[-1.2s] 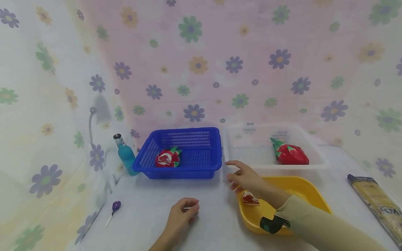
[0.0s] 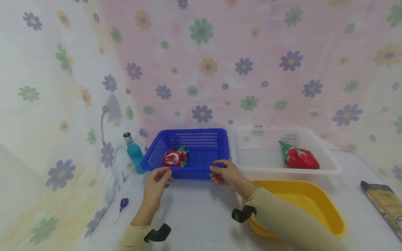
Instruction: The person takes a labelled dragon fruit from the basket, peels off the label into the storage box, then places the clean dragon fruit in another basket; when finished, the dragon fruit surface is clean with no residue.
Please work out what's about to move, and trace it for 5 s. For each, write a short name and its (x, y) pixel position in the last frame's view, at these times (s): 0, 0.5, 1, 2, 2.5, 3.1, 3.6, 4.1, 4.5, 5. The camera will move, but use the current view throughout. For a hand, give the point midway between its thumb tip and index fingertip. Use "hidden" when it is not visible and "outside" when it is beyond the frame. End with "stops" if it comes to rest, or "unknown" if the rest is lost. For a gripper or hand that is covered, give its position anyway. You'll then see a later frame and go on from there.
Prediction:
red dragon fruit with green tips: (175, 158) (175, 158) (175, 158) (176, 159) (176, 158) (177, 158) (180, 159) (183, 159) stops
round red and white label: (172, 158) (172, 158) (172, 158) (172, 159) (172, 159) (174, 159) (181, 159) (184, 158) (185, 158) (187, 157)
left hand: (173, 170) (171, 149) (174, 148) (175, 151) (176, 152) (177, 154) (181, 157) (186, 157) (188, 156) (190, 156)

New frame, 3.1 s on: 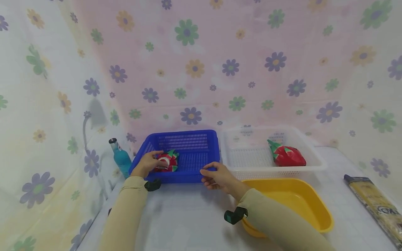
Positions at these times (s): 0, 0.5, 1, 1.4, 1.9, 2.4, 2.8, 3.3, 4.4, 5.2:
red dragon fruit with green tips: (166, 162) (170, 163) (173, 163) (173, 163) (175, 162) (176, 162) (176, 162) (176, 160) (171, 157) (175, 198)
round red and white label: (163, 163) (171, 163) (174, 162) (175, 162) (177, 160) (178, 160) (179, 158) (179, 155) (173, 156) (177, 198)
left hand: (167, 158) (171, 160) (176, 160) (178, 160) (180, 159) (182, 158) (182, 157) (182, 153) (174, 150) (181, 190)

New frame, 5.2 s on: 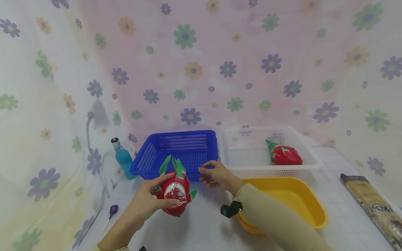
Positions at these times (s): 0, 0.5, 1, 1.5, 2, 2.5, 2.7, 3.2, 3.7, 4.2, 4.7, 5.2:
red dragon fruit with green tips: (173, 195) (182, 220) (189, 221) (192, 218) (195, 218) (196, 215) stops
round red and white label: (175, 194) (184, 220) (192, 221) (195, 218) (197, 216) (199, 215) stops
left hand: (179, 187) (189, 211) (197, 214) (201, 212) (203, 211) (204, 208) (204, 208) (206, 207) (206, 208) (205, 207) (204, 207) (202, 209)
right hand: (204, 169) (204, 169) (205, 169) (204, 169) (204, 169) (204, 169) (205, 167) (206, 180) (201, 200) (200, 208) stops

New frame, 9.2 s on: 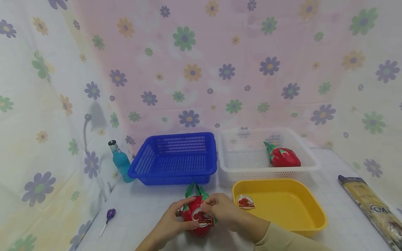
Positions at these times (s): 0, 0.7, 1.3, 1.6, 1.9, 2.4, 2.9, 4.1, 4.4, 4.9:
round red and white label: (202, 218) (204, 217) (204, 217) (204, 217) (207, 214) (247, 198) (267, 202) (262, 200) stops
right hand: (205, 209) (206, 210) (206, 209) (207, 209) (209, 205) (253, 188) (271, 195) (265, 198) stops

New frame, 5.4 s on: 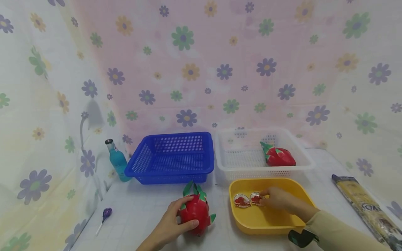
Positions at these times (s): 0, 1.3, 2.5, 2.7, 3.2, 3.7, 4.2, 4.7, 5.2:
red dragon fruit with green tips: (195, 215) (198, 219) (199, 219) (198, 218) (199, 217) (199, 216) (198, 219) (199, 212) (204, 175)
left hand: (199, 209) (202, 214) (201, 213) (198, 210) (199, 209) (198, 210) (198, 212) (197, 206) (201, 170)
right hand: (264, 201) (297, 169) (296, 163) stops

